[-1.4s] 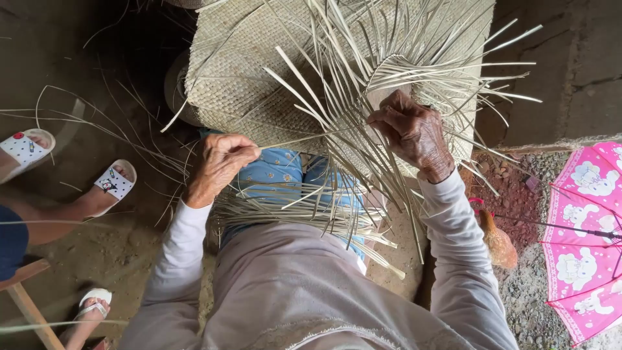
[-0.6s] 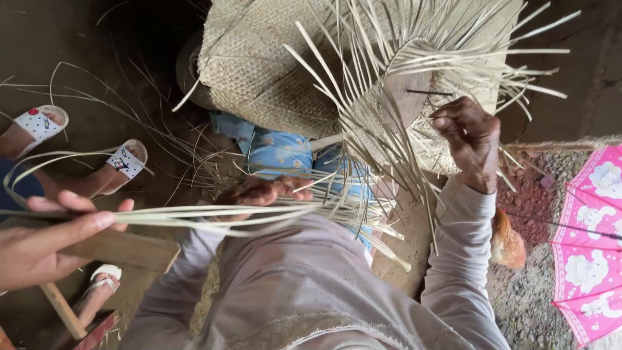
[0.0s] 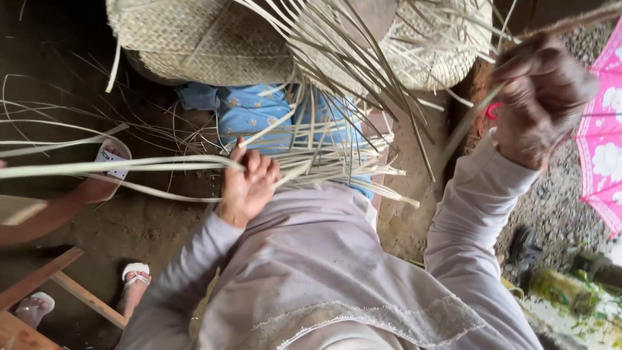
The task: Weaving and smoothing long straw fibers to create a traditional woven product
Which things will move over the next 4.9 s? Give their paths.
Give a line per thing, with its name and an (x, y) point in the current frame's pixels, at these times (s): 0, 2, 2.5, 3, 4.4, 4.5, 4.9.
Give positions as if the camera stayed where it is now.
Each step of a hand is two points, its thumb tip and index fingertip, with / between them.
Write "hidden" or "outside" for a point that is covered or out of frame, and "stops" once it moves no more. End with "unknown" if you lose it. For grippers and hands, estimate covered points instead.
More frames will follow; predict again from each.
partly woven straw piece with loose ends: (364, 29) (364, 29) (364, 29) (364, 29) outside outside outside
single straw strand: (465, 126) (332, 133) (238, 81) (286, 45) (301, 30) (303, 30) outside
left hand: (245, 141)/(253, 174) (315, 145)/(310, 139) (133, 90)/(137, 94) (262, 79)/(257, 87) (286, 51)/(286, 49) (289, 45)/(286, 46) (286, 39)/(290, 59)
right hand: (499, 71)/(499, 75) (340, 114)/(338, 123) (367, 97)/(377, 99) (371, 8)/(373, 7) (323, 5)/(326, 9) (323, 6)/(327, 9) outside

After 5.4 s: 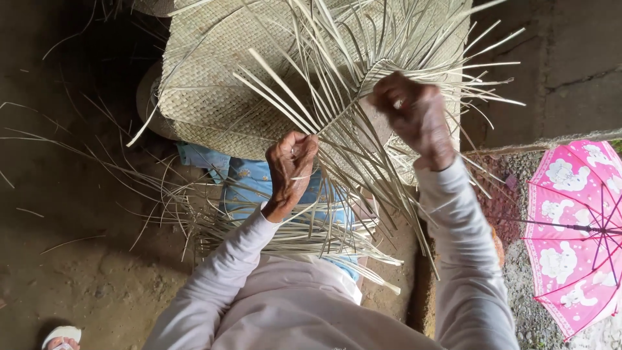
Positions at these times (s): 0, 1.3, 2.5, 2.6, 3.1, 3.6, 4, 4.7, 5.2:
left hand: (316, 137)/(313, 144) (317, 141)/(320, 143) (320, 130)/(322, 136) (324, 137)/(320, 135) (327, 125)/(321, 137) (316, 125)/(318, 136) (313, 132)/(324, 128) (329, 132)/(318, 126) (315, 122)/(323, 124)
right hand: (375, 89)/(375, 90) (317, 133)/(315, 128) (331, 139)/(330, 129) (324, 130)/(322, 120) (359, 131)/(354, 111) (344, 94)/(353, 82) (337, 113)/(345, 102) (323, 133)/(322, 123) (343, 135)/(335, 126)

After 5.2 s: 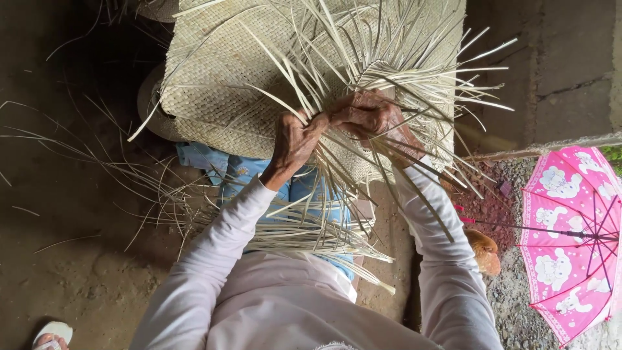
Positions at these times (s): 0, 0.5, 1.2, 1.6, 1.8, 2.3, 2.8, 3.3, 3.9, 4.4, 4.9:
left hand: (312, 119)/(320, 120) (328, 121)/(317, 127) (324, 120)/(314, 117) (316, 118)/(338, 87) (327, 107)/(324, 115) (328, 102)/(320, 105) (338, 114)/(318, 108) (319, 105)/(311, 102) (331, 104)/(335, 100) (338, 106)/(316, 94) (348, 102)/(319, 99)
right hand: (339, 132)/(331, 122) (342, 104)/(344, 95) (360, 121)/(376, 83) (363, 105)/(353, 85) (337, 107)/(340, 99) (350, 120)/(359, 94) (350, 101)/(343, 105) (339, 102)/(339, 99) (355, 92)/(348, 89) (342, 80)/(347, 76) (342, 99)/(344, 95)

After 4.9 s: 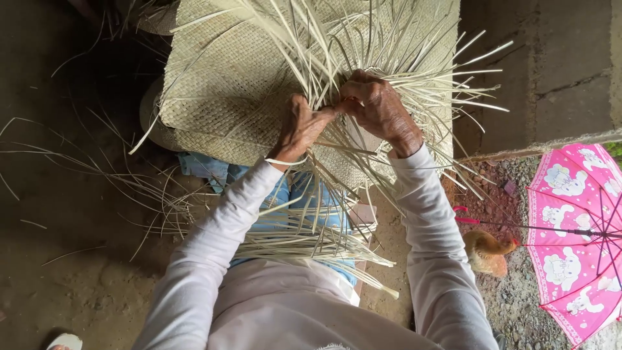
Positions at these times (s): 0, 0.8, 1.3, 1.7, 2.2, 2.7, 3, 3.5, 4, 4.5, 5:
left hand: (341, 107)/(314, 106) (335, 108)/(343, 95) (335, 112)/(319, 104) (333, 98)/(314, 96) (343, 109)/(318, 100) (343, 109)/(320, 97) (346, 110)/(320, 97) (339, 111)/(320, 99) (340, 109)/(311, 108) (203, 54)/(227, 65) (190, 61)/(187, 61)
right hand: (333, 106)/(335, 101) (352, 98)/(357, 102) (355, 97)/(358, 93) (347, 119)/(352, 124) (376, 140)/(377, 148) (430, 217)/(428, 222) (451, 233)/(448, 236) (398, 225)/(398, 220) (581, 205)/(594, 220) outside (416, 77)/(417, 74)

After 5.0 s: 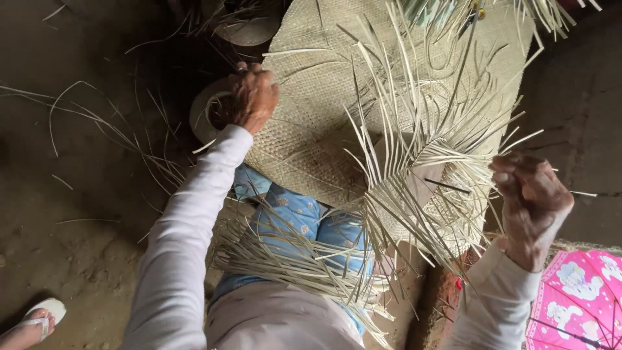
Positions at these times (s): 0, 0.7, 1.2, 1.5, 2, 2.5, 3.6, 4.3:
single straw strand: (219, 139) (324, 57) (468, 252) (529, 216) (413, 191) (368, 193) (426, 167) (389, 173)
left hand: (271, 87)/(268, 86) (311, 61)/(308, 78) (466, 253)/(445, 267) (348, 163)/(342, 170) (391, 188)/(389, 200) (302, 160)/(298, 163) (373, 186)/(366, 193) (368, 185)/(365, 191)
right hand: (498, 173)/(498, 170) (499, 212)/(508, 211) (479, 263)/(475, 261) unknown

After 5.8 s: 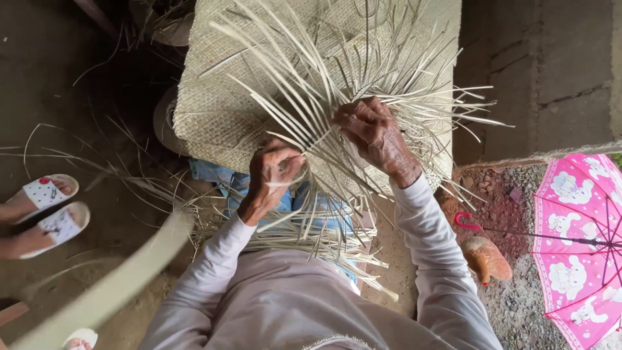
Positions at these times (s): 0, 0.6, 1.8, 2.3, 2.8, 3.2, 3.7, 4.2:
pair of long straw strands: (107, 282) (107, 282) (295, 283) (309, 312) (266, 239) hidden hidden hidden
left hand: (302, 155)/(301, 158) (307, 152)/(303, 158) (305, 149)/(302, 151) (246, 213)/(257, 213) (214, 314)/(201, 326) (253, 175)/(253, 167) (311, 155)/(307, 164) (309, 156)/(306, 157)
right hand: (337, 128)/(334, 121) (333, 141)/(339, 129) (408, 339)/outside (508, 269)/(507, 281) (387, 246)/(385, 246) (502, 260)/(501, 255) (337, 147)/(341, 137) (339, 140)/(354, 133)

